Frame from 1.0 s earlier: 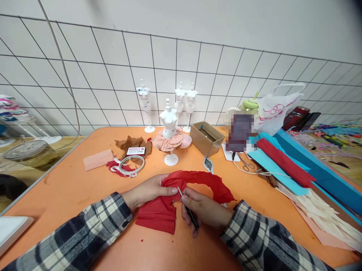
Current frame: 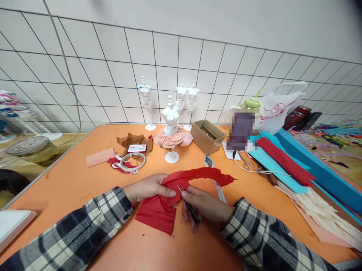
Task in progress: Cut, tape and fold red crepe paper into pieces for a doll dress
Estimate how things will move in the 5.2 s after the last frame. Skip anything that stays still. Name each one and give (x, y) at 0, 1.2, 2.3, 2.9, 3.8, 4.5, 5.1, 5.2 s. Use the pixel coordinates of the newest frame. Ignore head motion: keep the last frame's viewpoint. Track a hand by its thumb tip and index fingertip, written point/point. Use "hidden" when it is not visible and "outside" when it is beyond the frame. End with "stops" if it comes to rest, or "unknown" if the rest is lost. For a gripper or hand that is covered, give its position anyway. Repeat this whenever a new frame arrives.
large red crepe paper sheet: (201, 174) (187, 169) (191, 171) (195, 174) (197, 176) stops
small red crepe paper piece: (157, 213) (156, 212) (157, 215) (158, 216) (160, 218) (162, 218) stops
left hand: (178, 197)/(184, 193) (176, 191)/(183, 186) (177, 183)/(184, 180) (179, 190)/(186, 183) (179, 194)/(187, 186) (178, 192)/(187, 184) (180, 195)/(189, 187) (180, 196)/(189, 187)
right hand: (179, 191)/(179, 200) (181, 192)/(184, 211) (182, 188)/(194, 207) (182, 189)/(188, 215) (182, 190)/(191, 211) stops

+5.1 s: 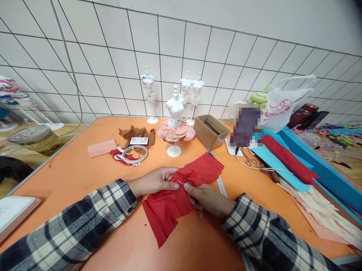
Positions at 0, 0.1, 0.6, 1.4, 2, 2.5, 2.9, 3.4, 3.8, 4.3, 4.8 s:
large red crepe paper sheet: (200, 171) (200, 170) (203, 171) (201, 171) (203, 174) (202, 176) (203, 177) (203, 176) (205, 175) (205, 179) (205, 179)
small red crepe paper piece: (165, 213) (164, 212) (166, 212) (166, 213) (167, 216) (165, 218) (165, 219) (165, 218) (166, 216) (180, 159) (165, 170)
black thread snips: (190, 193) (190, 192) (192, 193) (191, 194) (188, 192) (187, 193) (187, 193) (188, 195) (188, 191) (196, 212) (203, 221)
left hand: (182, 188)/(191, 180) (182, 188)/(191, 180) (183, 185)/(193, 178) (184, 187)/(195, 179) (186, 191)/(197, 184) (187, 192)/(199, 186) (189, 194)/(199, 188) (189, 194)/(197, 189) (187, 194)/(196, 180) (167, 159)/(171, 161) (159, 164)/(162, 163)
right hand: (182, 181)/(193, 203) (182, 181)/(194, 201) (183, 180)/(194, 205) (183, 180)/(193, 204) (181, 183)/(194, 201) (181, 184)/(194, 201) (180, 185)/(193, 201) (179, 187)/(189, 199) (182, 181)/(188, 193) (193, 231)/(184, 230) (210, 239)/(197, 250)

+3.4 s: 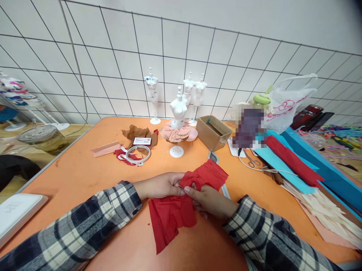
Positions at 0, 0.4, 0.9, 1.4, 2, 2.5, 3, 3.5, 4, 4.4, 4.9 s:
large red crepe paper sheet: (206, 176) (208, 175) (209, 180) (209, 180) (209, 180) (204, 183) (200, 183) (198, 182) (194, 181) (189, 183) (193, 183)
small red crepe paper piece: (170, 218) (169, 216) (176, 164) (163, 172) (155, 154) (166, 158) (159, 156) stops
black thread snips: (191, 196) (191, 192) (199, 213) (206, 222) (203, 200) (207, 186) (200, 186) (197, 188) (195, 189) (195, 190) (218, 168)
white tape roll: (138, 154) (138, 154) (138, 154) (138, 154) (138, 154) (138, 154) (140, 155) (111, 134) (154, 148) (152, 157) (152, 157)
left hand: (191, 195)/(200, 190) (189, 194)/(199, 181) (170, 159)/(173, 162) (161, 164)/(164, 164) (148, 154)/(153, 147) (168, 161)/(164, 147) (144, 162)/(138, 164) (106, 134)/(112, 133) (154, 164)/(163, 154) (173, 175)/(162, 172) (180, 198)/(183, 177)
right hand: (182, 187)/(192, 200) (185, 182)/(190, 194) (196, 232)/(187, 231) (214, 240)/(200, 251) (203, 212)/(195, 217) (195, 190)/(190, 188) (204, 187)/(197, 188) (200, 190)/(191, 189) (195, 189)/(186, 185) (192, 189)/(185, 188) (213, 159)/(212, 161)

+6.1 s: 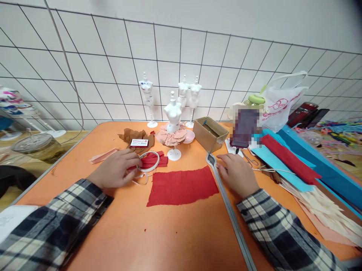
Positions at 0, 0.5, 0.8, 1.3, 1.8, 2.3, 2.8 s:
white tape roll: (148, 162) (148, 162) (148, 157) (116, 148) (174, 187) (172, 187) (144, 180)
left hand: (137, 170)/(142, 169) (145, 173)/(145, 173) (146, 163)/(146, 163) (134, 157)/(128, 151) (173, 203)/(187, 191) (180, 203)/(178, 198) (147, 195)/(148, 194)
right hand: (220, 163)/(218, 159) (198, 187)/(193, 187) (199, 187)/(193, 186) (200, 186)/(195, 186) (190, 191)/(187, 186) (187, 193)/(187, 196) (207, 182)/(211, 185)

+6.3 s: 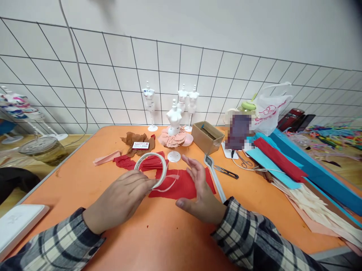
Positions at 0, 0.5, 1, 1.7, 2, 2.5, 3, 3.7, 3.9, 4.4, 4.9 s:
white tape roll: (150, 171) (151, 182) (132, 171) (123, 168) (120, 167) (110, 163) (117, 168) (125, 174) (127, 170) (146, 184) (147, 189)
white tape strip: (171, 183) (176, 199) (180, 205) (170, 197) (167, 189) (170, 187) (170, 186) (169, 199) (171, 197) (160, 203) (157, 206)
left hand: (145, 189)/(155, 188) (146, 196)/(152, 198) (129, 189)/(136, 187) (122, 187)/(128, 185) (121, 185)/(126, 183) (116, 180)/(116, 179) (121, 184)/(121, 181) (126, 191)/(128, 189) (128, 188)/(133, 186) (149, 197)/(151, 197) (153, 195)/(153, 200)
right hand: (175, 203)/(188, 159) (179, 196)/(178, 172) (189, 192)/(167, 197) (178, 205)/(180, 197) (180, 192)/(179, 192) (187, 191)/(187, 193) (199, 179)/(194, 173) (182, 212)/(181, 208) (186, 201)/(185, 205) (167, 203)/(164, 185) (158, 195)/(161, 197)

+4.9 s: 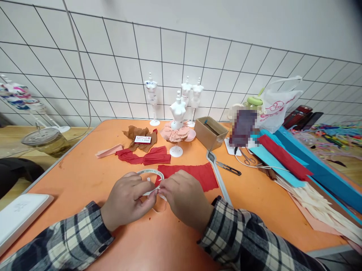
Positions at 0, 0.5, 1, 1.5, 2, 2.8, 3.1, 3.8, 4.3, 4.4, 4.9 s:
large red crepe paper sheet: (189, 173) (189, 173) (189, 173) (178, 189) (181, 187) (172, 178) stops
white tape roll: (149, 183) (120, 150) (127, 161) stops
white tape strip: (158, 199) (162, 199) (176, 192) (154, 184) (148, 186) (166, 192) (171, 192) (159, 170) (145, 189) (142, 184) (131, 195)
left hand: (155, 189)/(155, 193) (128, 159)/(129, 157) (174, 205)/(177, 196) (155, 178)/(154, 180) (150, 179)/(152, 178) (163, 199)/(161, 185) (172, 199)/(173, 181) (129, 170)/(127, 173) (177, 229)/(188, 207) (177, 209)/(180, 177) (154, 197)/(164, 184)
right hand: (160, 189)/(163, 191) (168, 198)/(163, 193) (181, 186)/(169, 176) (176, 205)/(174, 172) (190, 185)/(182, 174) (170, 208)/(168, 203) (179, 199)/(177, 204) (213, 172)/(213, 180) (200, 179)/(200, 189) (199, 182)/(199, 194) (196, 178)/(196, 190)

